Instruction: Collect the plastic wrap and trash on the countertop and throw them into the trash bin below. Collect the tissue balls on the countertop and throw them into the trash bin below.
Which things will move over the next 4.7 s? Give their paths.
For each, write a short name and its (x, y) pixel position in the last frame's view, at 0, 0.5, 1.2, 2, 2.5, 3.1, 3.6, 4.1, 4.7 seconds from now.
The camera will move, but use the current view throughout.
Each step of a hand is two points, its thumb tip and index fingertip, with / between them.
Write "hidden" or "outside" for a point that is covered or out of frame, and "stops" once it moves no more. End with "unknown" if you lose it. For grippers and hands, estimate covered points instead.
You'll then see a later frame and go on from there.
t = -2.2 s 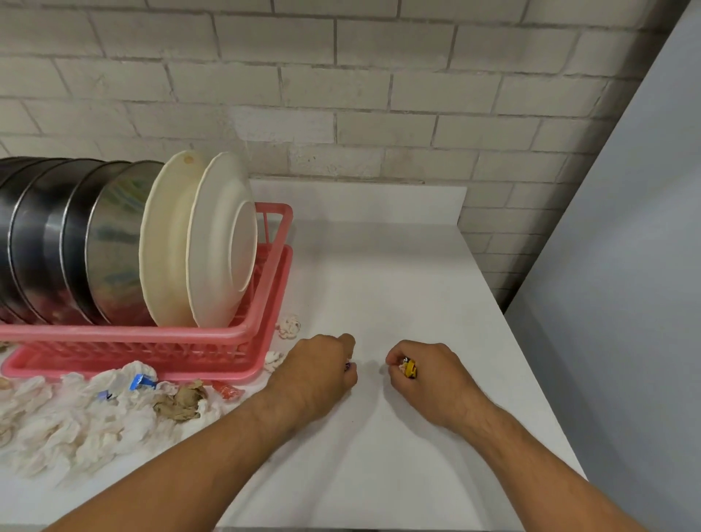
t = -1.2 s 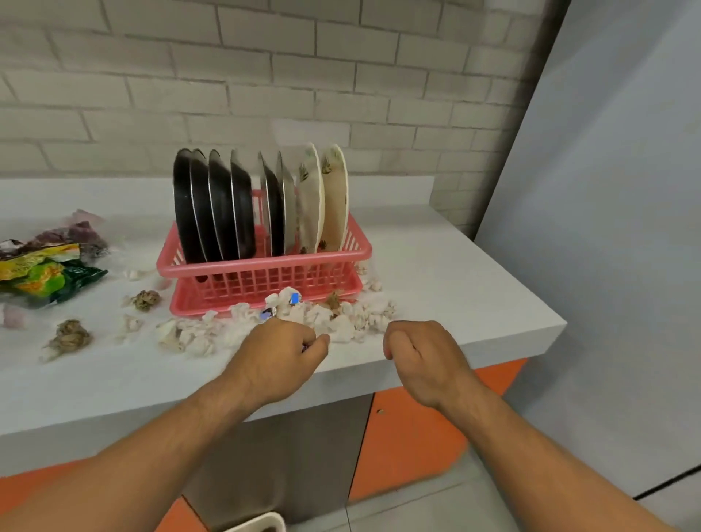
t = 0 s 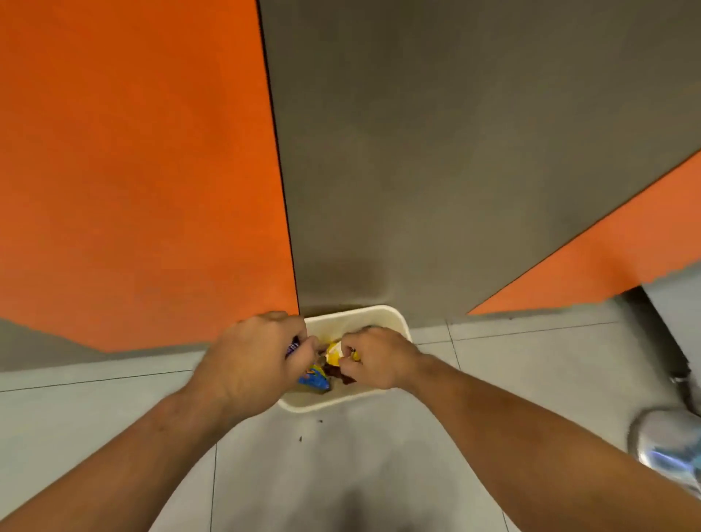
purple candy wrapper: (292, 348) (339, 348) (323, 371) stops
left hand: (318, 333)/(300, 346) (351, 344)/(341, 347) (485, 276)/(463, 237) unknown
right hand: (339, 363)/(350, 361) (365, 346)/(364, 337) (575, 288)/(517, 248) unknown

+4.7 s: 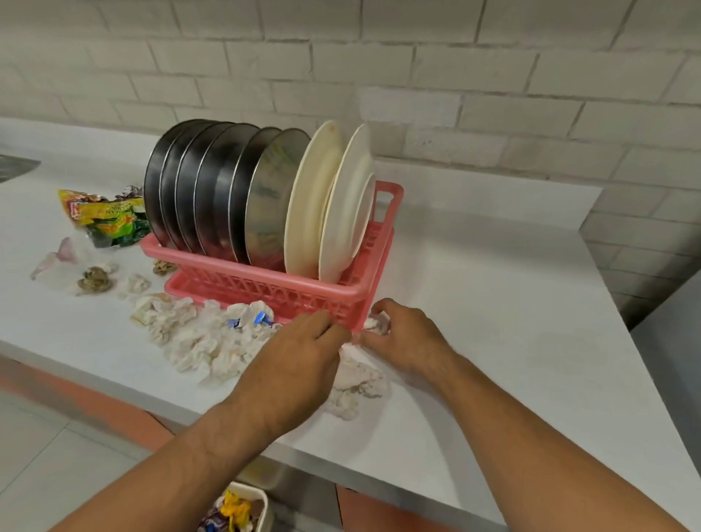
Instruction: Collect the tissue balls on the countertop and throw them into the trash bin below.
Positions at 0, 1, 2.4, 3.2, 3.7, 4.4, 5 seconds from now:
white tissue ball: (377, 324) (444, 344) hidden hidden hidden outside outside
left hand: (333, 348)/(345, 342) (369, 324)/(352, 336) (201, 361)/(163, 386) (138, 523)/(123, 525) (195, 501)/(172, 505) (237, 528)/(252, 516) outside/(106, 521)
right hand: (352, 333)/(369, 311) (436, 347)/(427, 347) (221, 372)/(226, 432) outside (212, 517)/(221, 521) (238, 529)/(245, 520) (146, 517)/(178, 494)

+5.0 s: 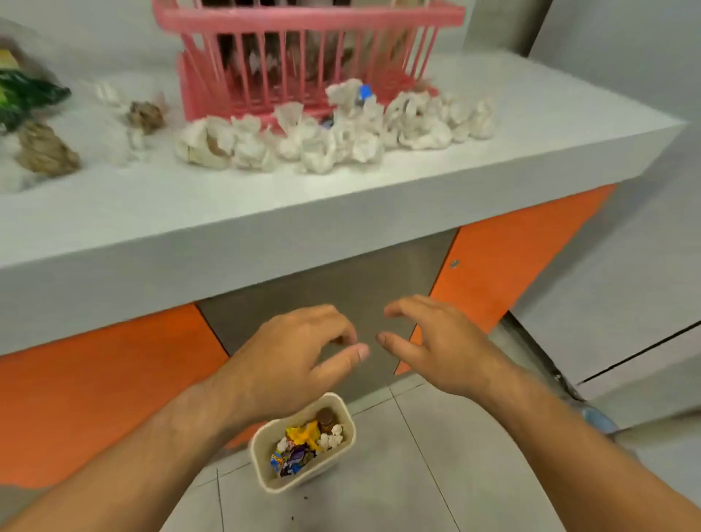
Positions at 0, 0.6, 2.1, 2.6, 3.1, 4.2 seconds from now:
white tissue ball: (480, 116) (480, 116) (519, 92) (540, 95) (493, 118) (612, 74)
left hand: (368, 348)/(360, 350) (605, 41)/(574, 68) (495, 66)/(478, 64) (471, 67)/(492, 63) (437, 22)/(460, 31) (497, 93)/(472, 99)
right hand: (379, 333)/(379, 311) (693, 103)/(658, 99) (517, 86)/(515, 85) (543, 83)/(535, 94) (486, 103)/(484, 117) (589, 53)/(591, 72)

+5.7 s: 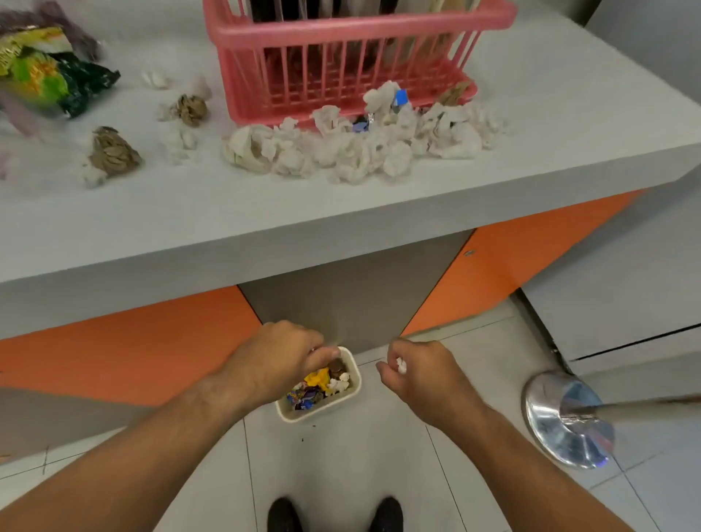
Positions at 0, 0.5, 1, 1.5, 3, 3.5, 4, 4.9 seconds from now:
white tissue ball: (401, 364) (338, 377) (342, 386) stops
white tissue ball: (479, 123) (479, 123) (479, 123) (479, 123) (479, 123) (479, 123) (487, 127) (503, 136)
left hand: (341, 349)/(305, 367) (312, 380)/(298, 386) (328, 373)/(319, 375) (328, 349)/(323, 346) (541, 52)/(523, 53) (513, 68)/(499, 65) (518, 101)/(491, 91) (519, 8)/(504, 36)
right hand: (377, 361)/(394, 368) (330, 380)/(333, 376) (342, 375)/(340, 361) (351, 352)/(350, 331) (558, 118)/(547, 110) (497, 111)/(476, 100) (562, 87)/(541, 101) (497, 135)/(488, 121)

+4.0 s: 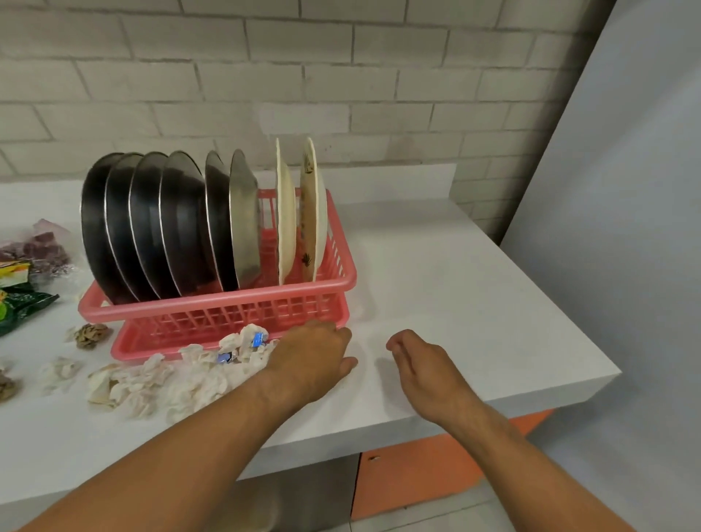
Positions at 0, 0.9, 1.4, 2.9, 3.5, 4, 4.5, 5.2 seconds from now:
white tissue ball: (343, 367) (347, 381) hidden hidden outside outside stops
left hand: (357, 351)/(345, 332) (319, 305)/(318, 317) (281, 311)/(288, 322) outside outside outside outside outside
right hand: (395, 343)/(386, 347) (330, 388)/(338, 362) (359, 372)/(350, 367) outside outside outside outside outside

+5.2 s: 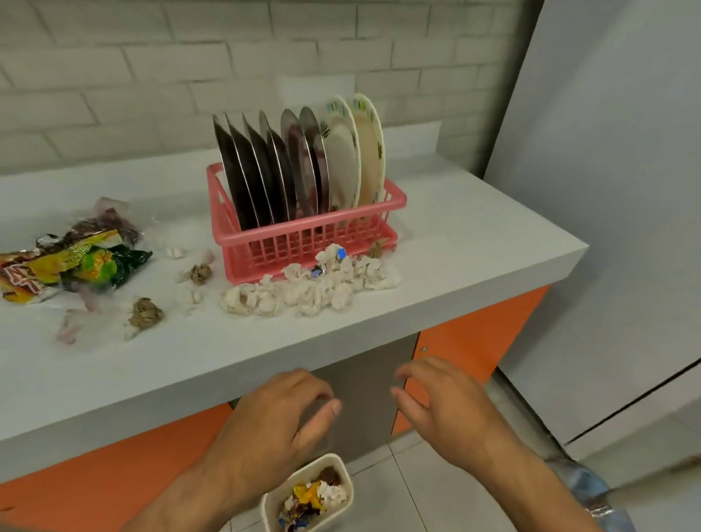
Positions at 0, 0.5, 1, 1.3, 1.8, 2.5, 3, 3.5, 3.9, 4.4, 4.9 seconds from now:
white tissue ball: (384, 276) (384, 276) (384, 276) (384, 276) (384, 276) (421, 264) hidden hidden hidden hidden hidden
crumpled brown paper ball: (376, 249) (376, 249) (376, 249) (376, 249) (376, 249) (376, 249) (376, 249) (376, 249) (386, 257) (406, 229) (412, 242)
left hand: (339, 407)/(337, 405) (342, 301)/(343, 300) (356, 270)/(355, 274) (366, 272)/(364, 273) (366, 271)/(363, 271) (388, 259)/(384, 249) (407, 257)/(406, 250) (366, 219)/(375, 202) (362, 232)/(358, 238) (364, 229)/(362, 232) (347, 235)/(346, 242)
right hand: (391, 385)/(388, 367) (386, 319)/(382, 304) (368, 274)/(359, 257) (389, 280)/(392, 274) (391, 274)/(383, 255) (432, 257)/(413, 252) (428, 243)/(440, 263) (388, 248)/(376, 243) (382, 259)/(392, 260) (404, 233)/(398, 233) (403, 240)/(400, 251)

